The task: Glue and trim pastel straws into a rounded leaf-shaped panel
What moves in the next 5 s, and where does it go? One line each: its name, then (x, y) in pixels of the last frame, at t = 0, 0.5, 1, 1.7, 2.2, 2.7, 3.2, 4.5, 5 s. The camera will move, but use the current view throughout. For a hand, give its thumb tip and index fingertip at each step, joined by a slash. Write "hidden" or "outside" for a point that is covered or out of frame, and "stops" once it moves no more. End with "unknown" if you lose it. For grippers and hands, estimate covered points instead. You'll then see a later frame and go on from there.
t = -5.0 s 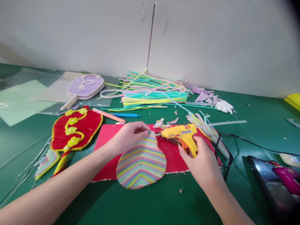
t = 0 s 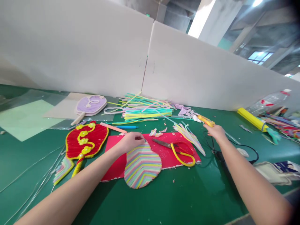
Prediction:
yellow hot glue gun: (207, 121) (198, 125) stops
right hand: (204, 125)/(206, 128) (182, 126)/(181, 127) (154, 145)/(152, 144) (152, 147)/(151, 149) stops

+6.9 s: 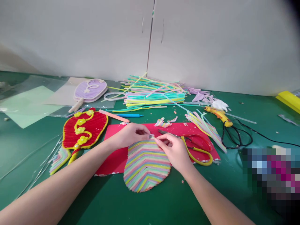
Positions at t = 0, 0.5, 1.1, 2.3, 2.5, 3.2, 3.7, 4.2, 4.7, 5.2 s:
pastel striped rounded panel: (147, 164) (147, 164) (147, 159) (150, 158) (154, 159) (159, 147) (145, 130) (144, 131) (145, 132) hidden
scissors with yellow and red handles: (185, 140) (185, 140) (185, 140) (205, 129) (187, 133) (197, 132) (190, 134) (185, 137) stops
left hand: (152, 136)/(151, 138) (152, 136)/(150, 138) (149, 130)/(149, 133) (151, 141)/(144, 135) (155, 142)/(147, 137) (162, 136)/(154, 133) (151, 106)/(143, 111) (149, 107)/(141, 113) (149, 109)/(142, 116) unknown
right hand: (157, 140)/(157, 142) (157, 140)/(157, 142) (182, 131)/(177, 131) (184, 140)/(186, 130) (172, 143)/(176, 131) (173, 139)/(179, 132) unknown

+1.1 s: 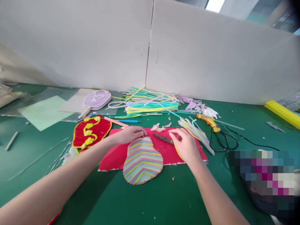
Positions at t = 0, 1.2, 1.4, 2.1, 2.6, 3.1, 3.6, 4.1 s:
pastel striped rounded panel: (143, 159) (145, 157) (148, 157) (152, 146) (140, 132) (140, 133) (140, 134) hidden
scissors with yellow and red handles: (171, 142) (187, 131) (173, 135) (177, 133) (174, 135) (170, 138) stops
left hand: (145, 134)/(146, 137) (145, 142)/(140, 138) (149, 142)/(142, 139) (153, 137)/(149, 136) (144, 114)/(139, 118) (143, 115)/(138, 119) (144, 116)/(138, 122) unknown
right hand: (173, 134)/(170, 135) (173, 141)/(176, 134) (162, 144)/(167, 134) (162, 140)/(168, 135) unknown

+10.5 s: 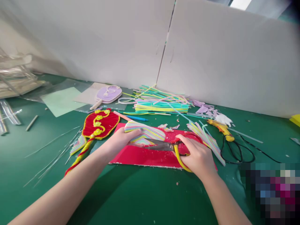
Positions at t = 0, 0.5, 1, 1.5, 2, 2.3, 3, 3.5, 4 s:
right hand: (180, 147)/(177, 137) (181, 145)/(179, 137) (180, 145)/(179, 137) (181, 146)/(180, 137) (182, 145)/(182, 137) (183, 144)/(182, 136) (181, 145)/(181, 138) (178, 147)/(181, 138) (174, 147)/(180, 137)

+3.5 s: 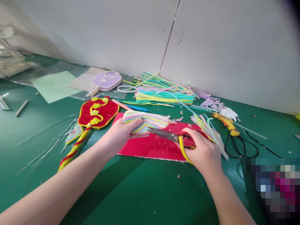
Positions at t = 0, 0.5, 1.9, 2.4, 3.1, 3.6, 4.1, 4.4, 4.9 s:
scissors with yellow and red handles: (179, 139) (178, 138) (177, 137) (187, 134) (185, 135) (183, 134) (182, 135) (182, 135) (195, 131)
left hand: (144, 119)/(148, 117) (144, 119)/(147, 116) (144, 119)/(147, 116) (145, 118)/(148, 113) (144, 117)/(146, 112) stops
right hand: (181, 140)/(185, 131) (177, 140)/(184, 129) (176, 139)/(183, 130) (177, 139)/(188, 126) (182, 138)/(189, 127) (184, 137)/(188, 127) (184, 138)/(187, 127) (184, 137)/(187, 128) (184, 136)/(193, 126)

